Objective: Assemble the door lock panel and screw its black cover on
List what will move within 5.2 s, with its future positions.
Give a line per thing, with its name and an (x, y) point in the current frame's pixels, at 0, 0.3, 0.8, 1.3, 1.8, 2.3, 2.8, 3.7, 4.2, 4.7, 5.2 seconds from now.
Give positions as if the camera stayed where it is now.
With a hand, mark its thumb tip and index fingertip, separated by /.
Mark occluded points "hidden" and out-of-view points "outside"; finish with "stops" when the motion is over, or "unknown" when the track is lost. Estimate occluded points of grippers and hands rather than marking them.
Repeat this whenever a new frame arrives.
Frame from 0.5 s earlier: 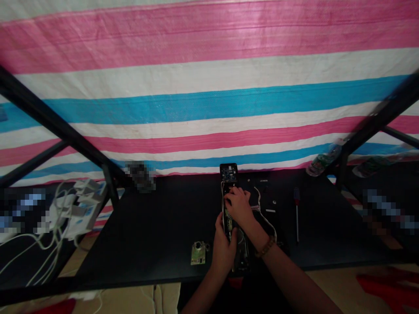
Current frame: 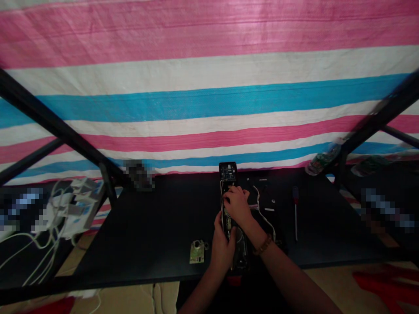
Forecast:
left hand: (232, 226)/(221, 212) (232, 226)/(222, 211) (233, 226)/(222, 212) (233, 226)/(221, 212) (230, 227)/(217, 211) (207, 247)/(210, 241) (230, 209)/(231, 204) (232, 212)/(234, 206) (232, 212)/(233, 206) (228, 218)/(230, 206) (196, 247)/(198, 240)
right hand: (225, 198)/(223, 200) (225, 197)/(223, 200) (227, 198)/(223, 193) (227, 197)/(224, 190) (228, 200)/(225, 191) (249, 220)/(243, 218) (249, 227)/(242, 223) (249, 224)/(243, 223) stops

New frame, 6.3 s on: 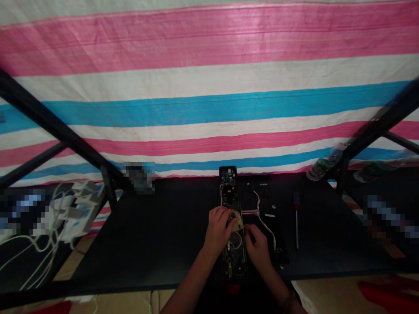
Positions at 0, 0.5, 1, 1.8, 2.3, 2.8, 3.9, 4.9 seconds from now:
white connector cable: (263, 223) (263, 223) (263, 223) (263, 223) (263, 223) (263, 223) (263, 222) (265, 234)
left hand: (235, 218)/(235, 213) (234, 217)/(233, 211) (232, 217)/(232, 212) (232, 221)/(232, 211) (232, 222)/(231, 210) (231, 221)/(232, 211) (224, 225)/(221, 211) (227, 226)/(221, 211)
right hand: (246, 231)/(241, 231) (247, 231)/(241, 232) (247, 231)/(241, 231) (246, 231)/(241, 231) (246, 231)/(241, 231) (247, 231)/(241, 230) (249, 188)/(250, 185) (234, 180)/(233, 176)

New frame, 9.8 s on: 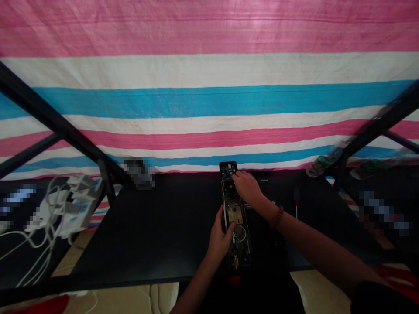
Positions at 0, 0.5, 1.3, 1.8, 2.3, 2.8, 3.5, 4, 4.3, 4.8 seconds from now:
white connector cable: hidden hidden hidden hidden hidden (259, 215) (240, 215) stops
black lock cover plate: (272, 229) (272, 229) (272, 229) (272, 229) (272, 229) (272, 229) (272, 229) (278, 220) (284, 220) (285, 224)
left hand: (232, 222)/(224, 206) (232, 222)/(223, 206) (233, 222)/(224, 206) (232, 222)/(224, 206) (233, 221)/(224, 206) (231, 222)/(224, 210) (233, 230)/(242, 229) (242, 236)/(244, 231) stops
right hand: (236, 181)/(234, 182) (236, 180)/(234, 182) (235, 180)/(234, 180) (236, 180)/(235, 180) (239, 185)/(237, 178) (250, 204)/(247, 197) (276, 246)/(282, 231) (279, 243)/(276, 234) (282, 238)/(280, 238) (281, 239)/(281, 241)

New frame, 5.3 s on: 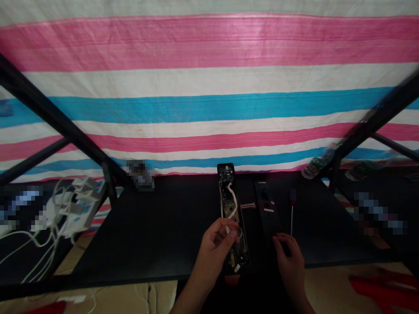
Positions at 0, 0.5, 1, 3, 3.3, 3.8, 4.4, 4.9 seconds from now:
white connector cable: (233, 213) (234, 214) (236, 214) (232, 211) (228, 224) (227, 209) (240, 223) (236, 225)
black lock cover plate: (269, 215) (264, 216) (267, 216) (242, 223) (239, 222) (236, 223) (235, 212) (233, 211)
left hand: (236, 229)/(237, 228) (239, 230)/(239, 229) (240, 230)/(240, 230) (224, 197)/(229, 198) (224, 219)/(206, 199) (222, 223)/(229, 214) (239, 251)/(245, 245) (224, 240)/(222, 225)
right hand: (275, 239)/(275, 240) (269, 244)/(264, 236) (271, 243)/(267, 243) (264, 276)/(268, 258) (258, 271)/(263, 256) (254, 272)/(260, 257) (243, 250)/(248, 239) (241, 242)/(245, 232)

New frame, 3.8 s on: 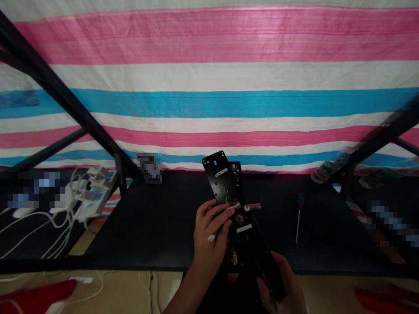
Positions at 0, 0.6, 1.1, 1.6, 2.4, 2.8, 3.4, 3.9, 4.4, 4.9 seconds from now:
white connector cable: (234, 207) (245, 222) (240, 224) stops
black lock cover plate: (242, 222) (240, 210) (238, 210) (233, 209) (235, 211) stops
left hand: (228, 220)/(235, 212) (243, 249)/(250, 244) (228, 238)/(226, 222) (232, 219)/(222, 206) (231, 219)/(225, 204) (231, 219)/(224, 204) (229, 217)/(222, 205) (230, 217)/(232, 215) (227, 200)/(227, 199) (230, 192)/(228, 188)
right hand: (258, 272)/(264, 258) (246, 250)/(252, 239) (244, 241)/(249, 232) (237, 243)/(247, 222) (236, 246)/(246, 224) (236, 245)/(243, 222) (242, 226)/(239, 222) (244, 224)/(240, 226) (244, 228)/(240, 224) (245, 228)/(241, 225)

